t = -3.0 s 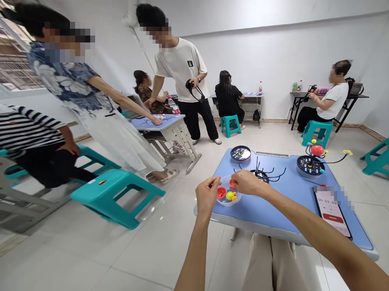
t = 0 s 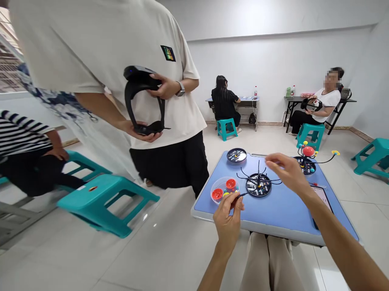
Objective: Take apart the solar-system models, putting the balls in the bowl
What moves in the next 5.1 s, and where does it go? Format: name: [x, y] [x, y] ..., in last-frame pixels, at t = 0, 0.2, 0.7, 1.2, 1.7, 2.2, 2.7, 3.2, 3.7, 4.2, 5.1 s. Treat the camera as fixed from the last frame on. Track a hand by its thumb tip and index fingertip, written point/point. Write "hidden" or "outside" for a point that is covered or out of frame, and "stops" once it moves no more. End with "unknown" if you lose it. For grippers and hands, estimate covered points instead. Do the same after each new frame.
straight black rod: [238, 197] [244, 199] [257, 222] hidden hidden hidden hidden hidden hidden hidden hidden
bent black rod: [246, 194] [249, 196] [271, 212] [297, 197] hidden hidden hidden hidden hidden hidden hidden
straight black rod: hidden hidden hidden hidden hidden hidden hidden hidden hidden [243, 209] [224, 197]
bent black rod: hidden hidden hidden hidden hidden hidden hidden hidden hidden [254, 203] [245, 192]
left hand: [241, 199]/[241, 194] [245, 201]/[245, 197] [256, 225]/[258, 221] [234, 237]/[235, 236] [219, 190]/[220, 190] [223, 182]/[222, 180] [259, 180]/[260, 175] [260, 179]/[261, 177] [252, 201]/[255, 189] [242, 213]/[244, 207] [224, 196]/[224, 195]
right hand: [263, 168]/[261, 169] [268, 185]/[264, 188] [273, 209]/[269, 218] [297, 190]/[293, 198] [238, 184]/[235, 187] [239, 184]/[238, 187] [263, 175]/[258, 174] [262, 171]/[261, 174] [251, 197]/[251, 200] [255, 207]/[251, 205] [246, 189]/[245, 196]

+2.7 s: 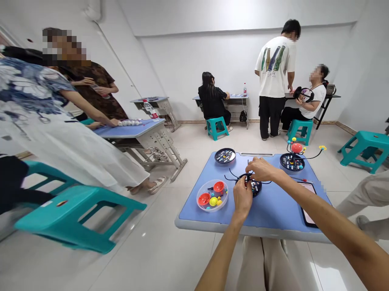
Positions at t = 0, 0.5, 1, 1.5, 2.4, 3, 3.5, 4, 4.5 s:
straight black rod: hidden hidden hidden [229, 217] [211, 203] hidden hidden hidden hidden
bent black rod: hidden hidden hidden [241, 210] [234, 196] hidden hidden hidden hidden
left hand: [249, 181]/[250, 176] [250, 180]/[251, 177] [240, 206]/[242, 194] [228, 222]/[230, 215] [211, 203]/[211, 201] [233, 194]/[234, 191] [249, 182]/[251, 177] [251, 182]/[248, 175] [236, 194]/[238, 190]
right hand: [253, 175]/[248, 175] [251, 172]/[250, 175] [239, 202]/[239, 205] [241, 215]/[238, 212] [234, 192]/[233, 201] [240, 171]/[237, 174] [253, 179]/[250, 180] [252, 170]/[249, 172] [245, 196]/[235, 194]

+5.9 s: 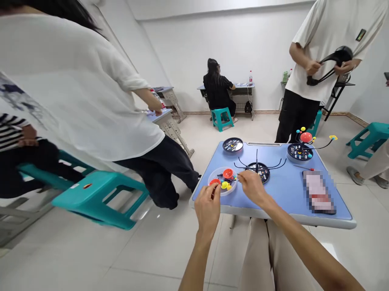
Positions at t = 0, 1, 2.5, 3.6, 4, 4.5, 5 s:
straight black rod: hidden hidden hidden [254, 201] [261, 212] [210, 194] [214, 192]
bent black rod: [278, 164] hidden hidden [273, 192] [274, 188] hidden hidden
left hand: [218, 188]/[219, 186] [256, 170]/[257, 165] [256, 174]/[256, 174] [249, 202]/[250, 201] [256, 217]/[262, 216] [214, 190]/[216, 189] [215, 190]/[218, 186]
right hand: [242, 176]/[240, 182] [258, 168]/[258, 168] [253, 182]/[255, 181] [266, 191]/[262, 198] [276, 182]/[274, 197] [234, 171]/[235, 175] [219, 177]/[220, 176]

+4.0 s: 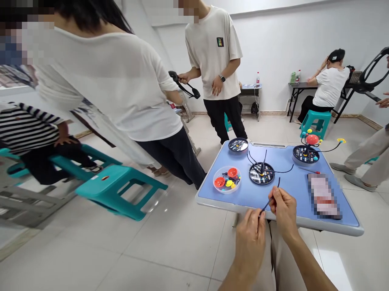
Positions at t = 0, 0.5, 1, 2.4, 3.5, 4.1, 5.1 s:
straight black rod: [263, 211] [215, 191] [218, 189] hidden hidden hidden hidden
straight black rod: hidden hidden hidden hidden hidden [250, 190] [222, 180]
bent black rod: [250, 161] [250, 161] [250, 161] [250, 161] [248, 154] [266, 197] [234, 177]
left hand: [258, 216]/[263, 215] [218, 187]/[220, 186] [219, 187]/[222, 184] [259, 172]/[263, 173] [263, 174]/[262, 170] [247, 186]/[247, 187] [221, 180]/[223, 186]
right hand: [279, 183]/[276, 197] [237, 170]/[238, 174] [223, 175]/[225, 174] [263, 168]/[263, 172] [267, 162]/[265, 164] [259, 195]/[257, 197] [236, 180]/[235, 185]

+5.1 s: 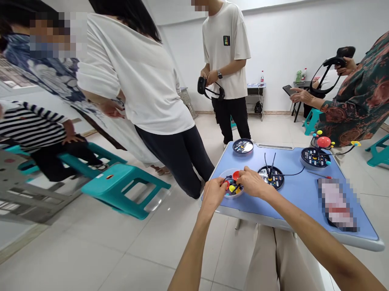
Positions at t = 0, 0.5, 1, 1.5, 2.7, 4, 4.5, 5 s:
straight black rod: [226, 184] [234, 187] [238, 186] hidden hidden hidden hidden hidden
straight black rod: hidden hidden hidden hidden hidden [260, 189] [276, 215] [227, 206]
bent black rod: [274, 158] [274, 158] [274, 158] [274, 158] hidden [278, 183] [286, 199] [279, 180]
left hand: [225, 183]/[227, 189] [234, 186]/[236, 190] [236, 189]/[238, 194] [250, 178]/[252, 183] [268, 176]/[270, 175] [256, 190]/[255, 187] [270, 222]/[270, 220] [222, 216]/[224, 214]
right hand: [242, 183]/[240, 188] [253, 175]/[245, 177] [251, 178]/[244, 180] [280, 166]/[274, 165] [274, 173]/[272, 175] [285, 190]/[281, 188] [290, 206]/[286, 215] [282, 183]/[281, 193]

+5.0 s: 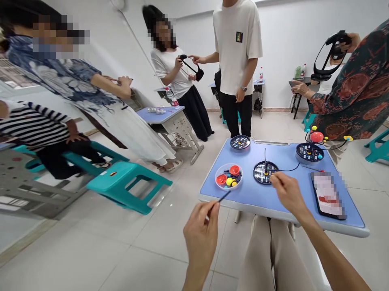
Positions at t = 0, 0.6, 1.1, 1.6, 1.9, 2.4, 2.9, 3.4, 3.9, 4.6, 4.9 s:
straight black rod: [222, 198] [224, 171] hidden hidden hidden hidden hidden hidden hidden hidden hidden
straight black rod: [283, 171] [283, 171] [283, 171] hidden hidden hidden hidden hidden [270, 197] [263, 219] [215, 190]
long bent black rod: [296, 168] [296, 168] [296, 168] [296, 168] [296, 168] [296, 168] [296, 168] [291, 161] [302, 182] [276, 176] [266, 174]
left hand: [217, 207]/[219, 206] [222, 173]/[222, 174] [225, 175]/[223, 174] [257, 177]/[260, 177] [264, 174]/[265, 173] [264, 173]/[266, 175] [265, 174]/[265, 171] [259, 174]/[260, 173] [261, 198]/[265, 195] [258, 235]/[265, 228] [214, 192]/[216, 192]
right hand: [274, 177]/[273, 186] [237, 178]/[239, 180] [249, 180]/[247, 184] [271, 167]/[266, 165] [269, 170]/[266, 172] [268, 169]/[267, 170] [267, 162]/[267, 164] [262, 176]/[255, 178] [293, 183]/[286, 189] [324, 183]/[318, 195] [267, 171]/[268, 181]

